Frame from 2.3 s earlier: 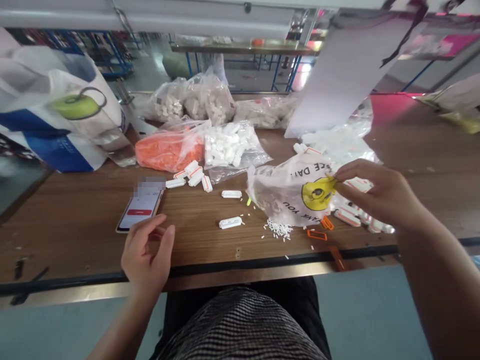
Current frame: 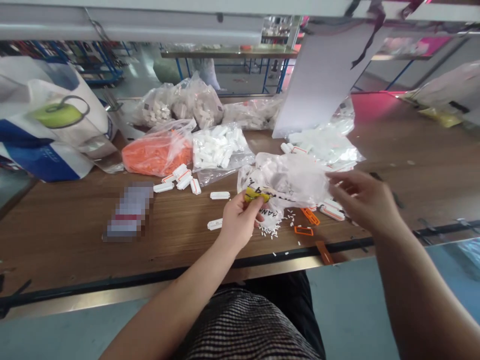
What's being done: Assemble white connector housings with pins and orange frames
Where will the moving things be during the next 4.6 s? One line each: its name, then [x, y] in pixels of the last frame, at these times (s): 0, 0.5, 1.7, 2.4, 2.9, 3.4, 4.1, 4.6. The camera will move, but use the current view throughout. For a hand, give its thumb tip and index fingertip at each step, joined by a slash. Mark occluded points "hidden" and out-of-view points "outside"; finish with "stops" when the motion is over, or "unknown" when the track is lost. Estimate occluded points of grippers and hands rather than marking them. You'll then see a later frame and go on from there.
white plastic bag with yellow smiley: [283, 182] [273, 180] [271, 184] [264, 169] [269, 166] [296, 176] [296, 161] [281, 157]
left hand: [263, 197]/[262, 201] [250, 198]/[248, 199] [239, 209]/[239, 206] [238, 196]/[237, 198] [243, 193]/[239, 190] [263, 219]/[276, 214] [211, 215]/[210, 200] [171, 223]/[169, 213]
right hand: [327, 188]/[323, 187] [296, 195]/[299, 202] [310, 194]/[304, 198] [312, 183]/[313, 187] [307, 189]/[306, 196] [317, 184]/[303, 185] [316, 187]/[306, 180] [298, 184]/[293, 183]

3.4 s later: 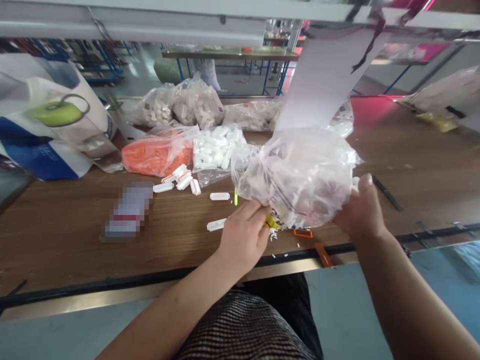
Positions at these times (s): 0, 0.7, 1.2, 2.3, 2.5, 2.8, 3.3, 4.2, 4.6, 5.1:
white plastic bag with yellow smiley: [296, 178] [295, 163] [281, 159] [250, 129] stops
left hand: [263, 221]/[276, 216] [211, 216]/[210, 201] [170, 224]/[169, 214] [173, 224]/[173, 218] [174, 225]/[173, 219] [173, 224]/[173, 219] [213, 236]/[214, 223] [218, 233]/[220, 229] stops
right hand: [317, 187]/[302, 187] [315, 189]/[306, 182] [297, 186]/[292, 185] [279, 187]/[279, 191] [281, 186]/[281, 192] [281, 188]/[279, 192] [278, 190]/[280, 193] [224, 225]/[228, 231] [224, 226]/[225, 231] [225, 232]/[226, 235]

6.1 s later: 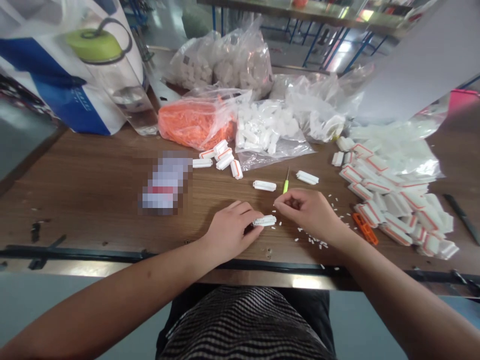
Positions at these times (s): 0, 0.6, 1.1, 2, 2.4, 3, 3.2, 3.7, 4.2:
right hand: [277, 205]/[277, 211] [276, 219]/[273, 225] [277, 225]/[274, 227] [277, 209]/[275, 216] [281, 210]/[281, 216] [274, 219]/[275, 224] [277, 222]/[273, 226] [294, 211]/[286, 215] [331, 192]/[327, 194]

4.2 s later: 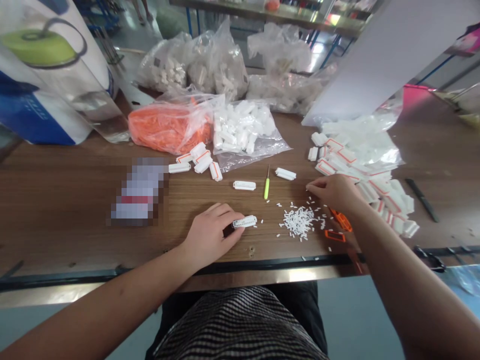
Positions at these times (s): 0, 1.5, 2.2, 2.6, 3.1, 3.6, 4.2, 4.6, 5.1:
right hand: [309, 188]/[306, 189] [254, 222]/[257, 229] [257, 222]/[258, 230] [256, 232]/[251, 229] [318, 190]/[311, 190] [319, 194]/[317, 197] [290, 203]/[291, 208] [257, 222]/[257, 228] [258, 230]/[254, 224]

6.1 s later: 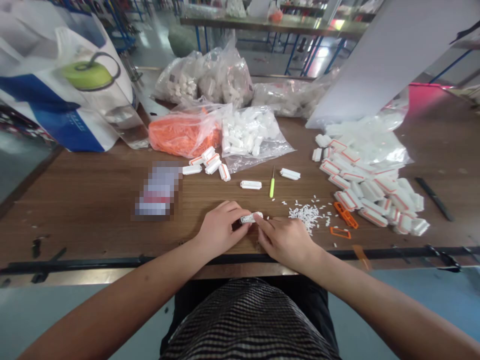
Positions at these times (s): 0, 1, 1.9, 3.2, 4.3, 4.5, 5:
green-handled awl: [272, 183] [283, 207] [286, 216] [284, 223] [279, 229] stops
right hand: [263, 228]/[255, 219] [280, 202]/[273, 207] [269, 203]/[266, 222] [270, 209]/[262, 228] [264, 217]/[260, 234] [271, 213]/[262, 231] [268, 215]/[260, 233]

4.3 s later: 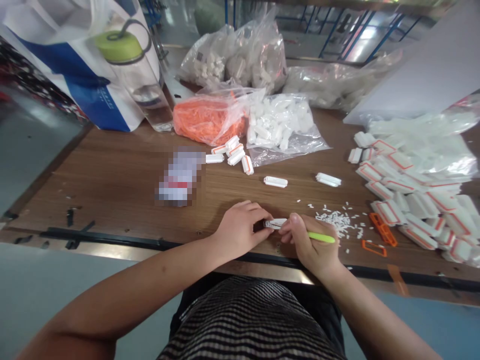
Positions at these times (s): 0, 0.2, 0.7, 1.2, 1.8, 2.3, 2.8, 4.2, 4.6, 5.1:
right hand: [292, 218]/[283, 235] [301, 215]/[286, 232] [296, 217]/[283, 234] [298, 216]/[284, 233] [299, 217]/[286, 233] [299, 216]/[285, 232] [301, 217]/[287, 232] [299, 218]/[286, 234] [300, 219]/[287, 233] [302, 216]/[288, 230]

